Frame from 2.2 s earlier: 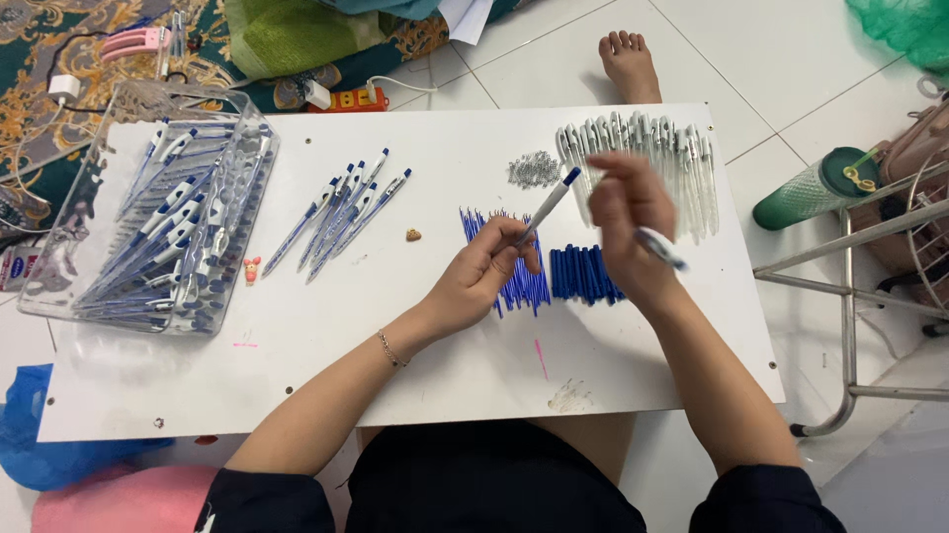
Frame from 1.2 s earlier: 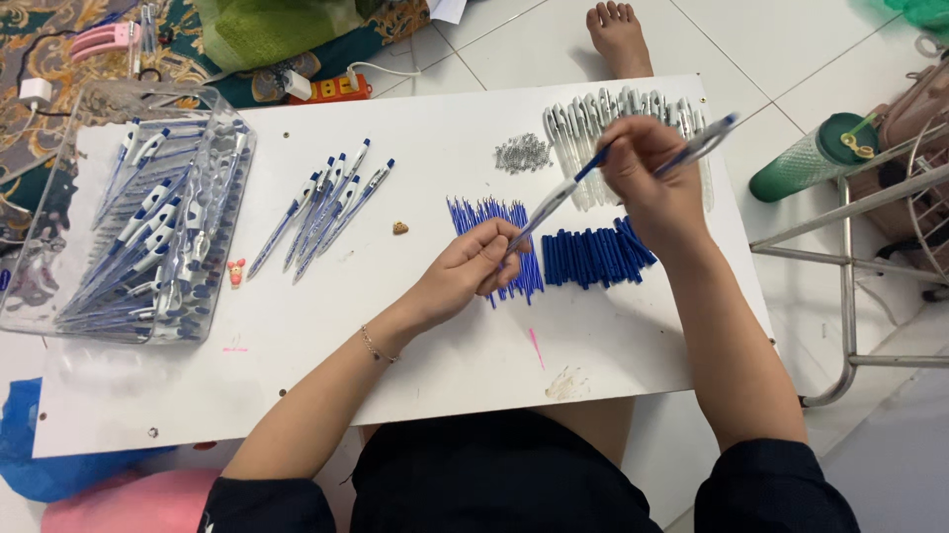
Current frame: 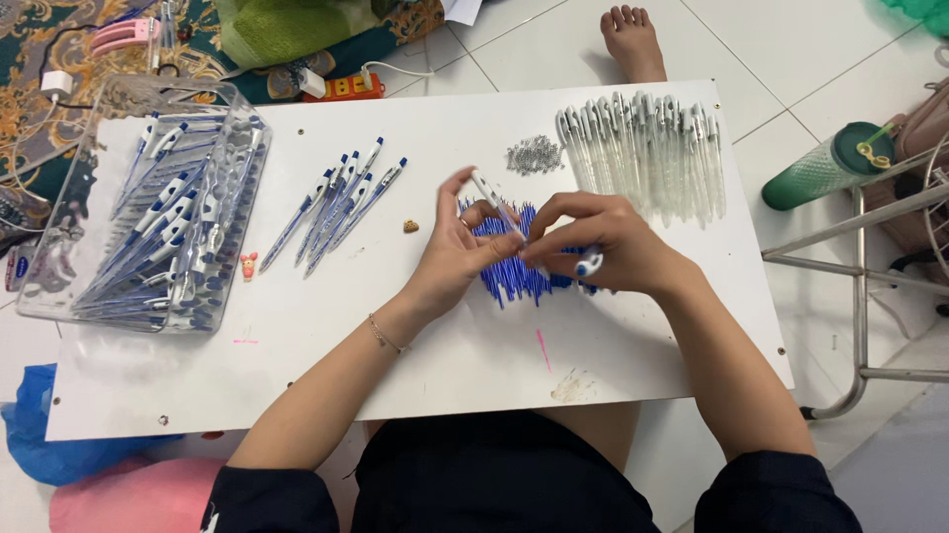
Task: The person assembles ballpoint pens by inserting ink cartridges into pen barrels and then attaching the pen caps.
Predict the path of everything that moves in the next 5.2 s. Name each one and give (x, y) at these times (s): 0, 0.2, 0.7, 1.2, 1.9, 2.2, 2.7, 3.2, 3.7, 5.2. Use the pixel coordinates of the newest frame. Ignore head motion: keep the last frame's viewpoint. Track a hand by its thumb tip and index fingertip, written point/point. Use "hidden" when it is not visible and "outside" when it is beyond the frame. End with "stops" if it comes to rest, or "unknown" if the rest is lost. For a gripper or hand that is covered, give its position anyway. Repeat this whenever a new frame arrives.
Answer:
blue and white ballpoint pen: (589, 264) (660, 211) (789, 138) (648, 135) (523, 96) (689, 60) (629, 175) (638, 195) (736, 150) (659, 223)
clear-barrel ballpoint pen: (497, 204) (544, 212) (683, 133) (616, 235) (566, 177) (655, 141) (669, 125) hidden hidden hidden
clear-barrel ballpoint pen: (368, 203) (368, 203) (368, 203) (368, 203) (368, 203) (368, 203) (368, 203) (368, 203) (373, 197) (540, 244)
blue ink cartridge: hidden hidden (537, 220) (504, 260) hidden hidden hidden hidden hidden hidden
left hand: (517, 236)/(476, 173) (493, 212)/(497, 204) (523, 244)/(539, 253) (514, 253)/(498, 268) (479, 250)/(469, 276) (491, 242)/(468, 275) (484, 226)/(463, 250) (387, 204)/(365, 199) (369, 212)/(367, 193) (537, 265)/(544, 235)
right hand: (533, 259)/(521, 258) (560, 220)/(566, 207) (747, 91)/(729, 104) (577, 164)/(578, 177) (512, 137)/(545, 146) (676, 79)/(644, 95) (630, 155)/(635, 143) (631, 213)/(633, 160) (711, 130)/(675, 155) (580, 184)/(570, 191)

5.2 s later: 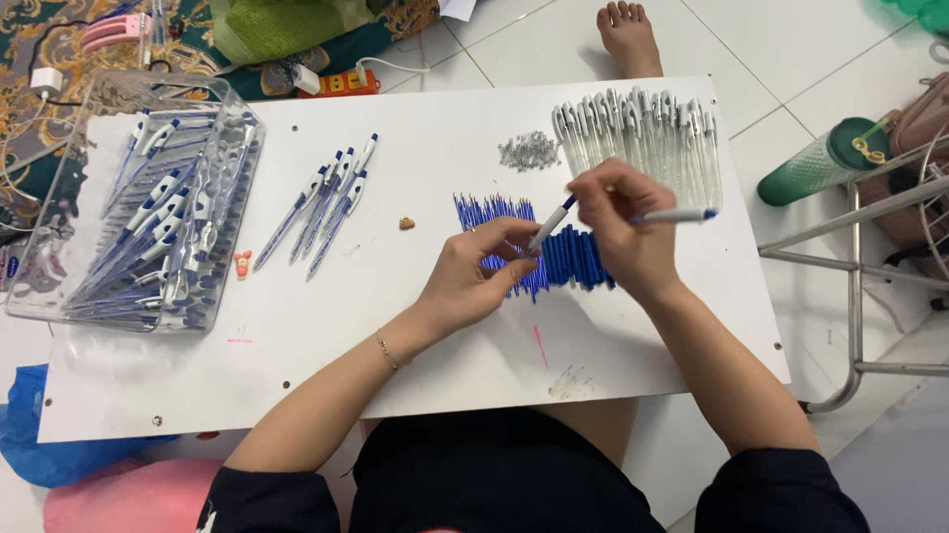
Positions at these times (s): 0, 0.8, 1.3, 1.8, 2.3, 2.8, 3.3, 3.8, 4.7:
blue and white ballpoint pen: (661, 216) (633, 205) (641, 193) (628, 209) (809, 155) (607, 140) (516, 114) (624, 168) (599, 185)
clear-barrel ballpoint pen: (540, 237) (517, 272) (533, 213) (561, 208) (723, 132) (607, 211) (558, 167) (642, 128) hidden
blue ink cartridge: hidden hidden hidden hidden (556, 231) (534, 225) (495, 248) hidden hidden
left hand: (536, 260)/(543, 229) (530, 253)/(541, 203) (486, 205)/(477, 206) (525, 241)/(517, 239) (532, 255)/(554, 247) (514, 261)/(522, 259) (485, 251)/(484, 237) (490, 229)/(474, 227) (361, 205)/(356, 187)
right hand: (580, 176)/(570, 184) (623, 222)/(634, 233) (594, 252)/(580, 206) (557, 205)/(558, 187) (751, 100)/(716, 115) (557, 157)/(573, 178) (517, 147)/(536, 146) (612, 128)/(619, 135) (584, 198)/(593, 147)

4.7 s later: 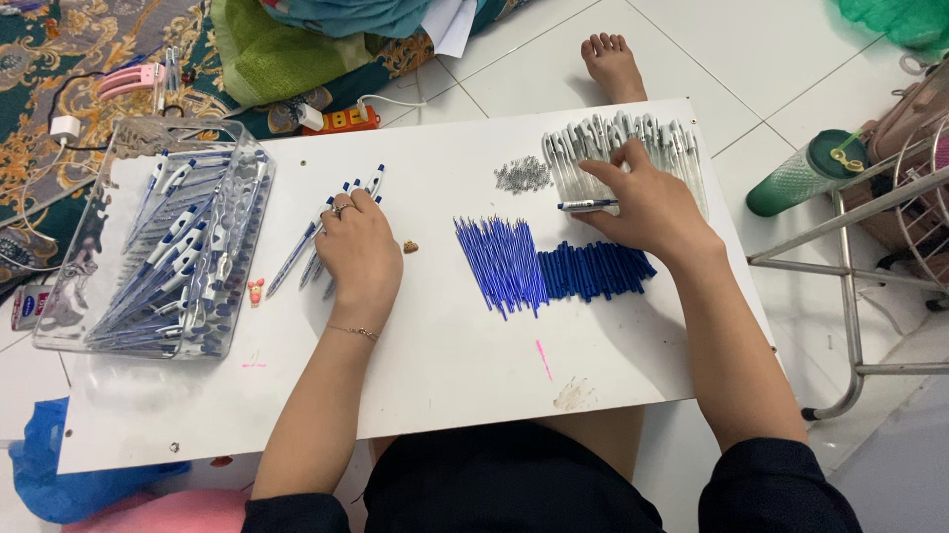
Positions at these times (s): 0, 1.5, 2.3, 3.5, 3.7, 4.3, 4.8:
blue and white ballpoint pen: (592, 204) (564, 333) (612, 184) (597, 199) (655, 166) (596, 184) (534, 151)
clear-barrel ballpoint pen: (346, 241) (488, 238) (513, 275) (531, 210) (582, 184) (580, 238) (541, 187)
blue ink cartridge: hidden hidden hidden hidden (522, 263) (532, 246) (476, 267)
left hand: (367, 233)/(362, 216) (502, 248)/(493, 198) (527, 287)/(535, 224) (482, 221)/(490, 221) (520, 258)/(540, 260) (533, 277)/(529, 278) (473, 267)/(471, 280)
right hand: (579, 217)/(584, 169) (501, 282)/(503, 270) (535, 200)/(545, 207) (538, 215)/(530, 197) (595, 153)/(589, 157) (536, 201)/(540, 208) (521, 172)/(526, 179)

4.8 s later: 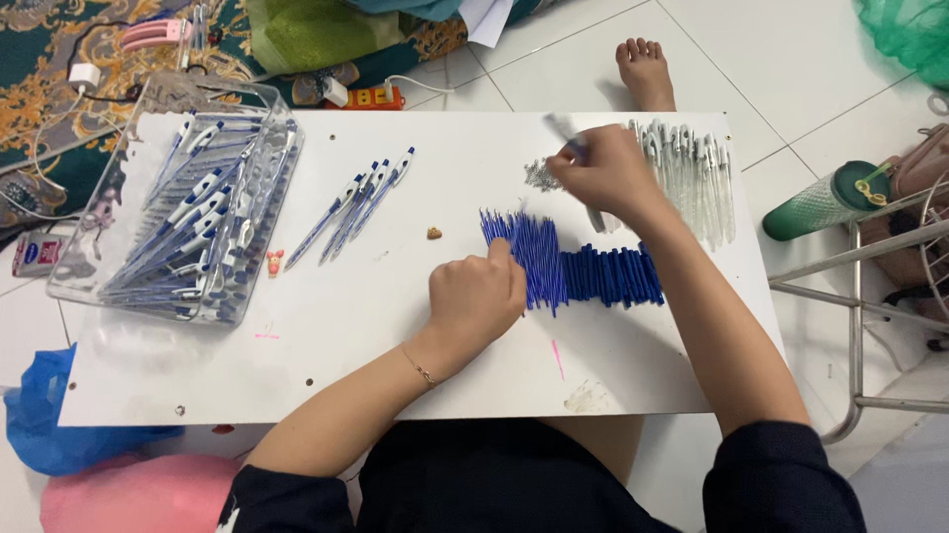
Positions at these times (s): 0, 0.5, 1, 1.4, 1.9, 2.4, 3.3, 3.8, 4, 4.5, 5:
blue and white ballpoint pen: (575, 148) (544, 134) (710, 234) (709, 196) (699, 195) (694, 176) (636, 210) (675, 222) (644, 168) (742, 148) (586, 226)
clear-barrel ballpoint pen: (584, 185) (572, 187) (710, 273) (725, 158) hidden hidden hidden hidden hidden hidden hidden
clear-barrel ballpoint pen: (383, 192) (383, 192) (383, 192) (383, 192) (405, 175) (465, 152) (536, 202) (544, 207) (565, 221) (556, 228) (514, 241)
blue ink cartridge: (506, 259) (494, 255) (484, 252) (484, 252) (484, 252) (484, 252) hidden hidden hidden hidden hidden
dark blue pen plunger cap: hidden hidden hidden hidden (432, 143) (492, 110) (529, 149) (544, 155) (580, 175) (651, 182) hidden
left hand: (504, 258)/(499, 271) (509, 258)/(489, 276) (435, 229)/(392, 194) (367, 203)/(370, 196) (391, 200)/(388, 186) (445, 188)/(454, 163) (550, 248)/(565, 226) (548, 256)/(560, 240) (556, 267)/(569, 252) (544, 265)/(561, 246) (541, 253)/(540, 211)
right hand: (559, 168)/(562, 176) (542, 148)/(557, 157) (699, 240)/(703, 242) (742, 191)/(704, 150) (684, 181)/(688, 171) (680, 172)/(688, 164) (574, 201)/(563, 193) (627, 208)/(593, 211) (605, 179)/(586, 174) (679, 144)/(672, 161) (600, 246)/(609, 253)

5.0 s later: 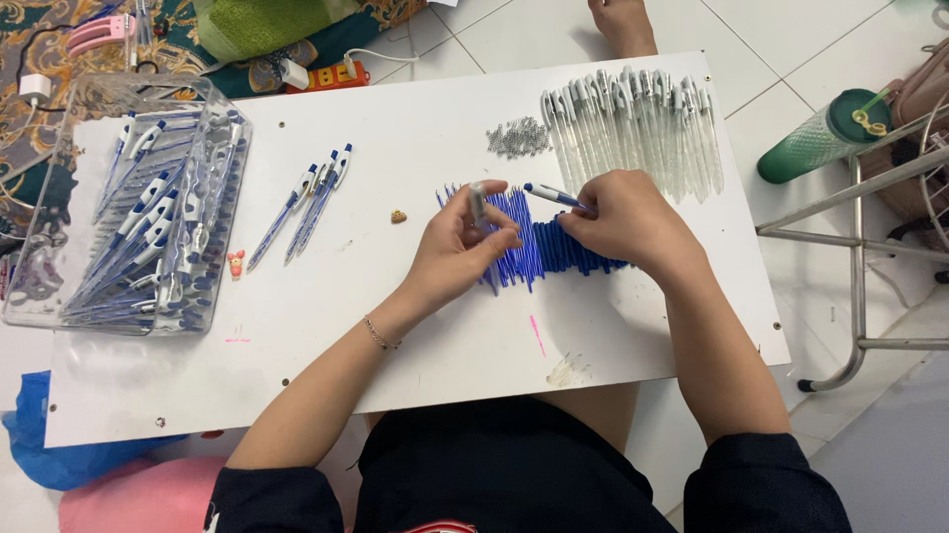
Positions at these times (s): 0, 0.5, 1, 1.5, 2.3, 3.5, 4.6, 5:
blue and white ballpoint pen: (559, 197) (559, 256) (814, 147) (633, 139) (476, 102) (654, 127) (639, 171) (570, 249)
clear-barrel ballpoint pen: (480, 222) (477, 214) (694, 121) (588, 213) (543, 160) (649, 75) hidden hidden
clear-barrel ballpoint pen: (325, 197) (325, 197) (325, 197) (325, 197) (325, 197) (339, 180) (461, 167) (473, 197)
blue ink cartridge: hidden hidden (547, 204) (532, 203) (454, 225) hidden hidden hidden
left hand: (509, 233)/(505, 187) (458, 183)/(442, 165) (519, 232)/(538, 249) (513, 239)/(515, 253) (451, 262)/(458, 266) (330, 211)/(318, 189) (466, 188)/(477, 161) (489, 210)/(505, 182)
right hand: (575, 218)/(586, 223) (501, 238)/(497, 217) (767, 76)/(749, 78) (553, 142)/(564, 160) (488, 136)/(510, 133) (668, 130)/(646, 92) (607, 145)/(572, 151) (509, 216)/(518, 217)

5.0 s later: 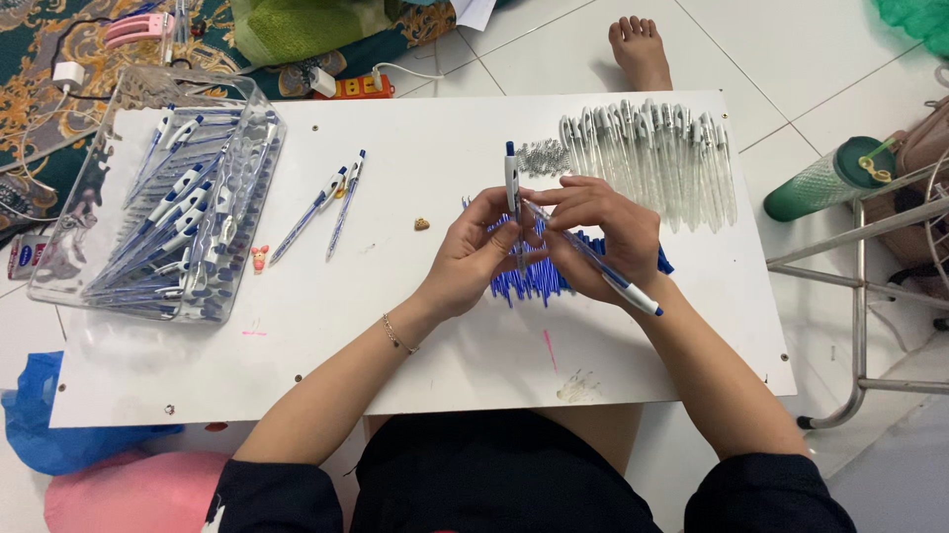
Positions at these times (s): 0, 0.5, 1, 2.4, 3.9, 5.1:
blue and white ballpoint pen: (598, 264) (599, 274) (601, 292) (592, 194) (686, 137) (633, 149)
clear-barrel ballpoint pen: (515, 204) (520, 205) (534, 203) (513, 209) (646, 219) (647, 135)
left hand: (517, 221)/(534, 195) (519, 225)/(536, 203) (523, 233)/(541, 212) (475, 190)/(460, 172) (533, 243)/(555, 245) (496, 229)/(469, 245)
right hand: (540, 228)/(549, 229) (540, 228)/(545, 237) (536, 229)/(546, 243) (566, 253)/(543, 205) (601, 151)/(614, 154) (639, 140)/(621, 131)

